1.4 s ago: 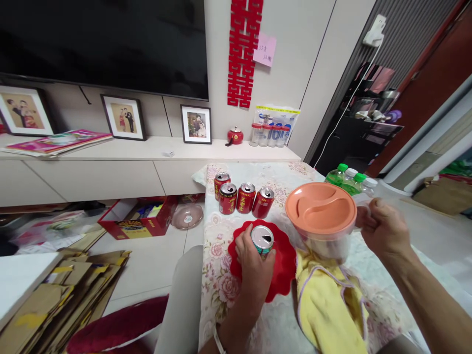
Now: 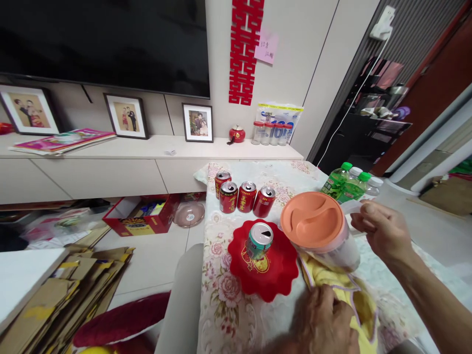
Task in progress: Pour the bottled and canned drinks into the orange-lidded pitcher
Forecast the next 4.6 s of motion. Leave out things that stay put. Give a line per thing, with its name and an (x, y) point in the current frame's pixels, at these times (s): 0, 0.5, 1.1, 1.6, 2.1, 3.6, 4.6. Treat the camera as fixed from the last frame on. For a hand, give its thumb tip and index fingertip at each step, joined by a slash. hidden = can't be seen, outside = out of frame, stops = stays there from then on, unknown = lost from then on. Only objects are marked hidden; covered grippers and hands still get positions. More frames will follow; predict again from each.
left hand: (359, 337)/(349, 319) (365, 338)/(348, 316) (365, 335)/(348, 316) (366, 332)/(345, 315) (342, 323)/(348, 324) (264, 247)/(248, 221) (264, 247)/(249, 221)
right hand: (360, 204)/(373, 227) (346, 202)/(353, 220) (338, 202)/(351, 221) (331, 202)/(351, 221) (331, 201)/(350, 220) (327, 197)/(349, 217) (328, 198)/(352, 217)

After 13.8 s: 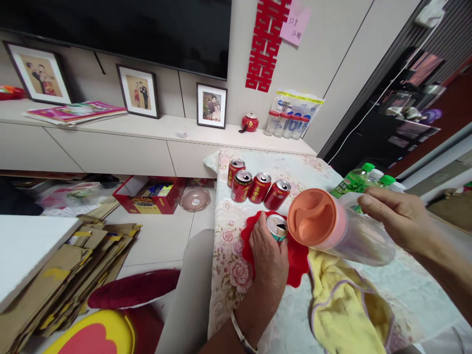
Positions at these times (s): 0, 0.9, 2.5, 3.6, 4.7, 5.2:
clear pitcher with orange lid: (338, 226) (337, 226) (330, 227) (348, 205) hidden (366, 217)
right hand: (356, 197)/(379, 217) (356, 196)/(378, 217) (367, 199)/(379, 223) (396, 208)/(378, 221) unknown

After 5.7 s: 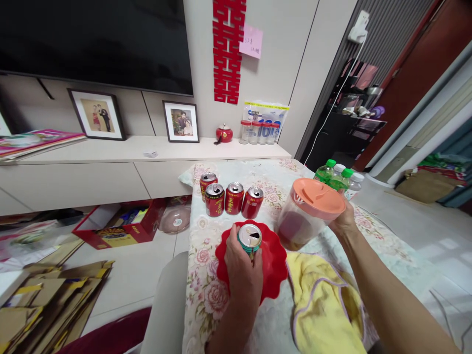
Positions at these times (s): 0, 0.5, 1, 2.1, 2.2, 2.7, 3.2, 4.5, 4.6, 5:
green drink can: (249, 242) (251, 241) (251, 241) (246, 241) (247, 241) (248, 242) (247, 241) (250, 241) (249, 242) (236, 238)
yellow cloth: (324, 303) (319, 302) (298, 226) (265, 267) (268, 272) (265, 258) (263, 259) (308, 300) (323, 313) (337, 317)
left hand: (253, 247)/(235, 225) (253, 247)/(237, 225) (254, 247)/(237, 226) (247, 245)/(236, 227) (249, 246)/(237, 227) (254, 250)/(237, 225) (252, 246)/(238, 225) (257, 247)/(236, 222) (257, 247)/(233, 221) (246, 240)/(217, 213)
right hand: (339, 185)/(320, 187) (322, 316)/(311, 281) (301, 245)/(284, 226) (253, 236)/(253, 241) (254, 236)/(255, 243) (262, 237)/(257, 243) (254, 231)/(252, 234) (298, 258)/(297, 251) (318, 264)/(313, 256) (331, 265)/(321, 256)

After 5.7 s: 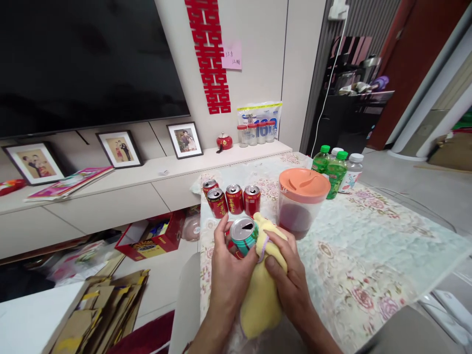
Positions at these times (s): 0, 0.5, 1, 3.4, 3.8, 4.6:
green drink can: (244, 239) (254, 249) (257, 254) (237, 243) (248, 237) (280, 253)
yellow cloth: (263, 280) (287, 283) (288, 286) (313, 296) (305, 291) hidden
left hand: (257, 240)/(229, 215) (264, 259)/(236, 219) (266, 260)/(236, 223) (246, 246)/(210, 213) (259, 239)/(224, 210) (285, 256)/(259, 230)
right hand: (268, 253)/(264, 233) (284, 239)/(275, 226) (282, 243)/(274, 230) (322, 296)/(298, 269) (309, 277)/(304, 248) (287, 269)/(272, 224)

